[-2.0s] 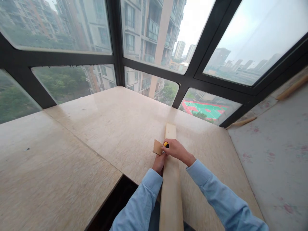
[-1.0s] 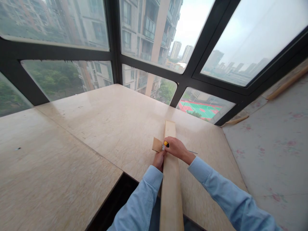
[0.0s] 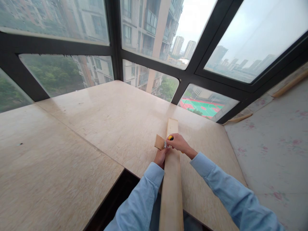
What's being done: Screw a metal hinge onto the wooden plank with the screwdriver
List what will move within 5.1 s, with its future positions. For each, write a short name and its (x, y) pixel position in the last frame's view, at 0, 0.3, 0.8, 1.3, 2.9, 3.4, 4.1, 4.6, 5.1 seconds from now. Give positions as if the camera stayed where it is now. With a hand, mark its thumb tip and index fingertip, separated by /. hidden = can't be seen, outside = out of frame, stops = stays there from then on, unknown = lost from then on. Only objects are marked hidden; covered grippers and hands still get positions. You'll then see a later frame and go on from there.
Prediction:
yellow and black screwdriver: (171, 138) (170, 140) (170, 140) (170, 140) (172, 136) (145, 123) (141, 120) (171, 139) (169, 146)
long wooden plank: (172, 171) (172, 171) (173, 172) (172, 172) (173, 174) (171, 162) (171, 160) (172, 169) (172, 174)
left hand: (171, 148)/(170, 145) (171, 148)/(169, 144) (171, 147)/(169, 144) (171, 146)/(169, 143) (171, 147)/(169, 144) (168, 145)/(168, 145) (168, 146)/(168, 145) (164, 140)/(171, 143) (164, 140)/(171, 143)
right hand: (168, 142)/(168, 144) (169, 144)/(168, 144) (170, 143)/(168, 144) (168, 144)/(166, 144) (166, 141)/(166, 140) (142, 129)/(143, 128) (140, 124)/(139, 123) (167, 141)/(167, 142) (166, 147)/(168, 149)

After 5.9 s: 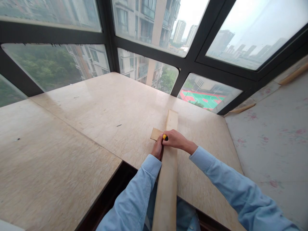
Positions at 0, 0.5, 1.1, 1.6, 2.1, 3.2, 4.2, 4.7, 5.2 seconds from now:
yellow and black screwdriver: (166, 137) (166, 137) (167, 138) (195, 131) (183, 129) (181, 129) (177, 130) (179, 127) (177, 127)
right hand: (164, 141)/(165, 141) (165, 141)/(164, 141) (165, 141)/(165, 142) (184, 125)/(184, 124) (187, 116)/(189, 119) (180, 118)/(183, 121) (175, 127)/(175, 112) (182, 123)/(181, 117) (171, 123)/(181, 116)

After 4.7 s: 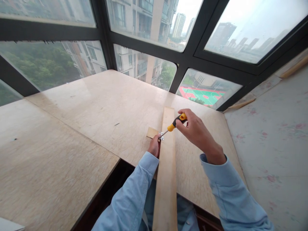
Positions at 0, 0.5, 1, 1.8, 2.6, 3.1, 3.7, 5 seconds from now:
right hand: (177, 120)/(177, 114) (167, 120)/(176, 113) (170, 121)/(176, 108) (175, 123)/(181, 107) (172, 122)/(181, 107) (175, 125)/(183, 109) (174, 122)/(180, 110) (174, 122)/(184, 112)

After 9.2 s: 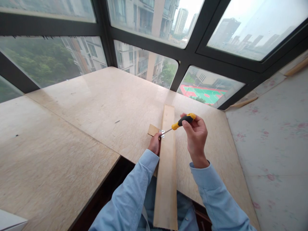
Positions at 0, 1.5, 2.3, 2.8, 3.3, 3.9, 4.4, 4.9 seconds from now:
yellow and black screwdriver: (180, 124) (182, 126) (187, 130) (165, 135) stops
right hand: (184, 121)/(189, 115) (183, 123)/(190, 118) (176, 125)/(177, 125) (162, 136)/(161, 137) stops

